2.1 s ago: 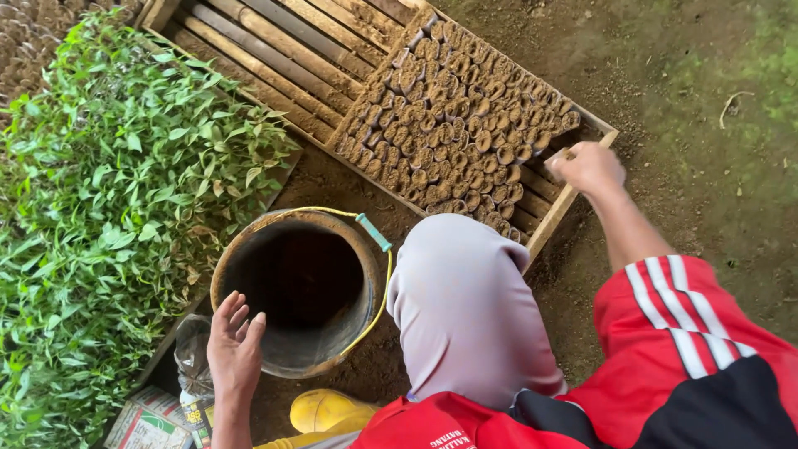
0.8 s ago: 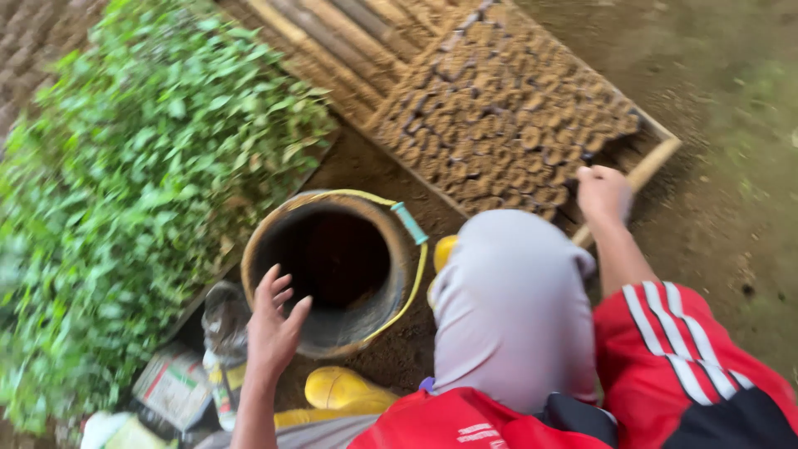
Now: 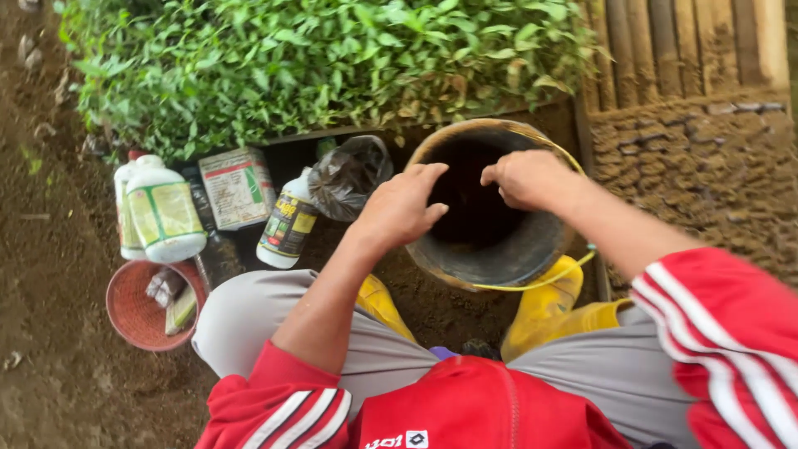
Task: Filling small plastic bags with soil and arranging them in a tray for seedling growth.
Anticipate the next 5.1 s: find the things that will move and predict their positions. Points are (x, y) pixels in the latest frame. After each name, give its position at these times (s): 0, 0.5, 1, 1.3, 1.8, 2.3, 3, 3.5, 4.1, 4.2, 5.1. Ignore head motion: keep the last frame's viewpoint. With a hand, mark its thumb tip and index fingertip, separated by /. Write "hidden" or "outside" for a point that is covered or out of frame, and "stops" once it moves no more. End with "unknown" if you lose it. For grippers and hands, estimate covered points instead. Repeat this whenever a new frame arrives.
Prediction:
small plastic soil bag: hidden (475, 197) (487, 188) (491, 182) (497, 171) (497, 170) (501, 172) (485, 161) (469, 157) (468, 155) (464, 172)
left hand: (442, 209)/(443, 164) (441, 204)/(443, 165) (473, 196)/(471, 180) (475, 190)/(473, 188) (471, 182)/(467, 161) (482, 189)/(482, 168) (485, 188)/(489, 162) (478, 189)/(476, 158) (465, 185)/(462, 155) (464, 184)/(462, 155) (453, 199)/(465, 176)
right hand: (505, 188)/(493, 180) (481, 203)/(487, 202) (501, 196)/(509, 202) (508, 196)/(503, 186) (511, 169)/(503, 172) (511, 169)/(503, 171) (512, 163)/(503, 166) (494, 193)/(506, 188) (491, 198)/(494, 201) (488, 197)/(490, 201) (499, 167)/(487, 175)

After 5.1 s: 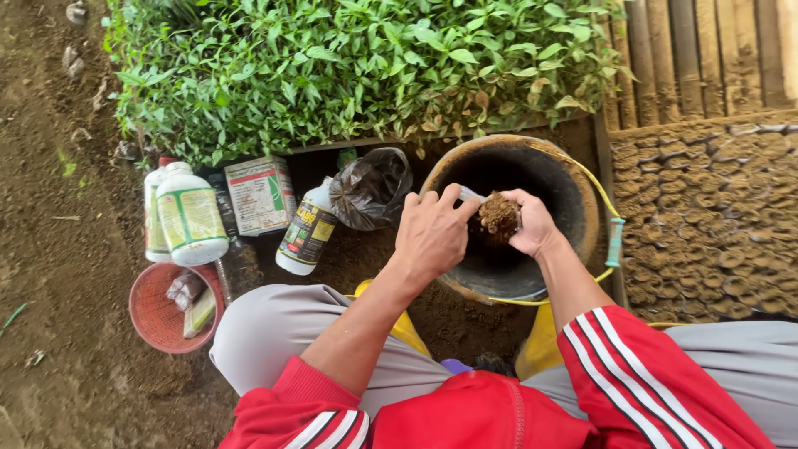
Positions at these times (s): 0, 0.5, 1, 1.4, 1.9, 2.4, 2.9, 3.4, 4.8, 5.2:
small plastic soil bag: (471, 197) (487, 209) (498, 208) (500, 201) (481, 201) (463, 192) (464, 192) (471, 200) (489, 185) (493, 193)
left hand: (461, 223)/(473, 201) (470, 227)/(482, 215) (473, 226)/(484, 215) (472, 221)/(484, 207) (464, 219)/(476, 202) (454, 219)/(470, 199) (451, 217)/(470, 198) (458, 218)/(474, 206) (475, 210)/(500, 182) (501, 219)/(498, 184)
right hand: (505, 189)/(492, 196) (548, 152)/(523, 160) (533, 158)/(507, 168) (530, 163)/(503, 166) (523, 205)/(491, 192) (469, 234)/(478, 233) (459, 216)/(457, 226) (496, 177)/(489, 185) (486, 211)/(484, 204) (482, 215)/(482, 194)

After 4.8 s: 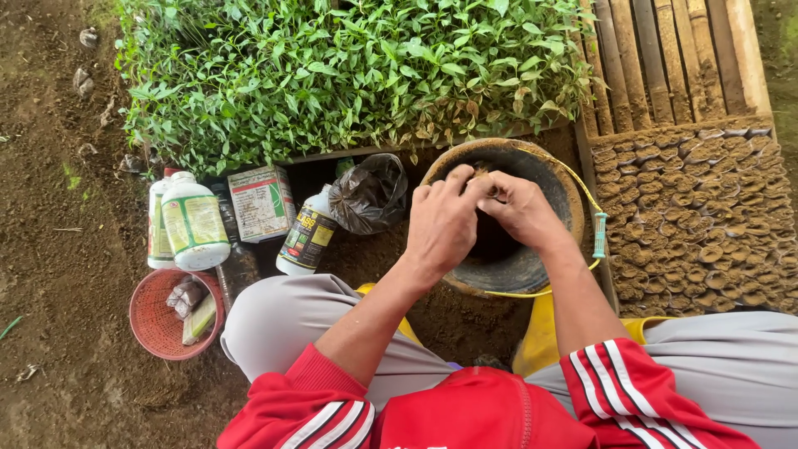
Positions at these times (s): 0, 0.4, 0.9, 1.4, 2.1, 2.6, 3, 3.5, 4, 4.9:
small plastic soil bag: (480, 182) (484, 189) (493, 200) (487, 192) (481, 183) (488, 197) (500, 213) (489, 208) (485, 206) (485, 198)
left hand: (468, 205)/(490, 178) (491, 214)/(488, 183) (497, 223)/(500, 200) (503, 216)/(503, 190) (490, 207)/(490, 176) (494, 218)/(494, 189) (503, 230)/(506, 207) (495, 227)/(499, 201) (495, 228)/(495, 201) (491, 217)/(490, 192)
right hand: (477, 207)/(476, 200) (474, 207)/(474, 188) (480, 218)/(470, 180) (524, 194)/(482, 190) (511, 189)/(499, 184) (457, 239)/(463, 232) (441, 241)/(443, 237) (472, 221)/(467, 226) (561, 129)/(538, 159) (518, 169)/(476, 186)

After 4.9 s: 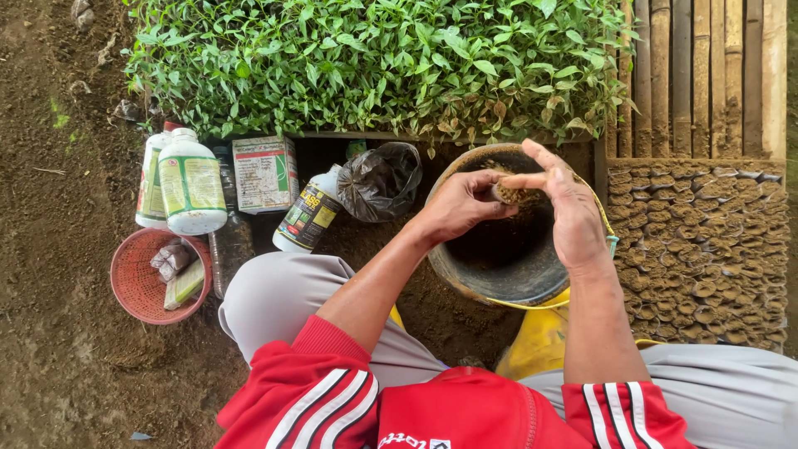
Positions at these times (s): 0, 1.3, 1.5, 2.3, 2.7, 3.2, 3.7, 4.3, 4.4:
small plastic soil bag: (514, 193) (515, 201) (521, 202) (542, 201) (540, 204) (571, 195) outside (664, 327) (642, 327)
left hand: (513, 214)/(514, 189) (507, 217)/(518, 171) (509, 221)/(521, 174) (513, 224)/(530, 202) (510, 224)/(521, 214) (496, 207)/(506, 177) (466, 183)/(460, 144) (452, 167)/(448, 132) (453, 168)/(450, 132)
right hand: (559, 167)/(512, 179) (510, 221)/(512, 188) (519, 219)/(522, 194) (537, 209)/(547, 191) (532, 214)/(543, 197) (564, 203)/(569, 183) outside (661, 335)/(664, 335) (638, 333)/(637, 336)

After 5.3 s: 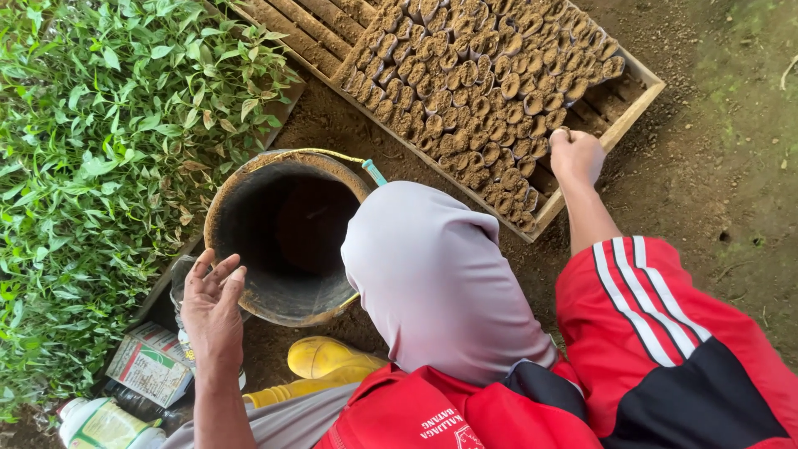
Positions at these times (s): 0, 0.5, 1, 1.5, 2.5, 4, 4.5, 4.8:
small plastic soil bag: hidden hidden hidden hidden (276, 208) (256, 202) (214, 216) (207, 218)
left hand: (237, 279)/(210, 253) (239, 274)/(206, 248) (241, 273)/(214, 245) (237, 251)/(221, 222) (250, 245)/(243, 218) (240, 232)/(242, 207) (225, 237)/(221, 211) (220, 241)/(214, 213)
right hand: (561, 138)/(560, 146) (551, 143)/(550, 151) (565, 128)/(570, 135) outside (276, 202)/(285, 205) (259, 171)/(264, 181) (374, 218)/(391, 206) (361, 229)/(378, 223)

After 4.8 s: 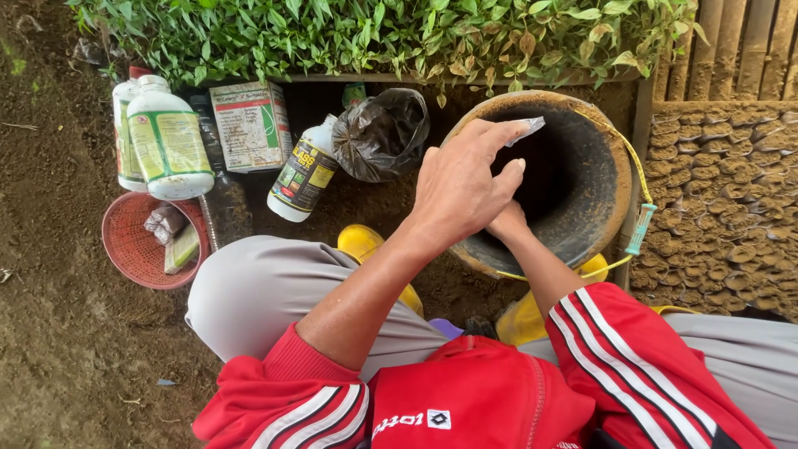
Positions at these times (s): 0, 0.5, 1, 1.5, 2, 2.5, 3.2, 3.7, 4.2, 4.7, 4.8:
small plastic soil bag: (524, 130) (516, 133) (509, 159) (515, 170) (521, 164) (529, 166) (530, 161) (519, 151) (519, 171) stops
left hand: (517, 165)/(524, 128) (496, 174)/(515, 137) (488, 180)/(504, 166) (506, 181)/(512, 175) (511, 180)/(515, 176) (517, 176)/(531, 168) (537, 186)/(540, 144) (533, 175)/(539, 145) (520, 192)/(538, 162) stops
right hand: (487, 212)/(492, 216) (478, 186)/(469, 194) (559, 144)/(539, 153) (617, 105)/(572, 128) (606, 114)/(564, 119) (517, 177)/(506, 154) (519, 177)/(523, 150) (533, 158)/(529, 146) (490, 164)/(487, 162) (518, 152)/(495, 158) (561, 133)/(550, 150)

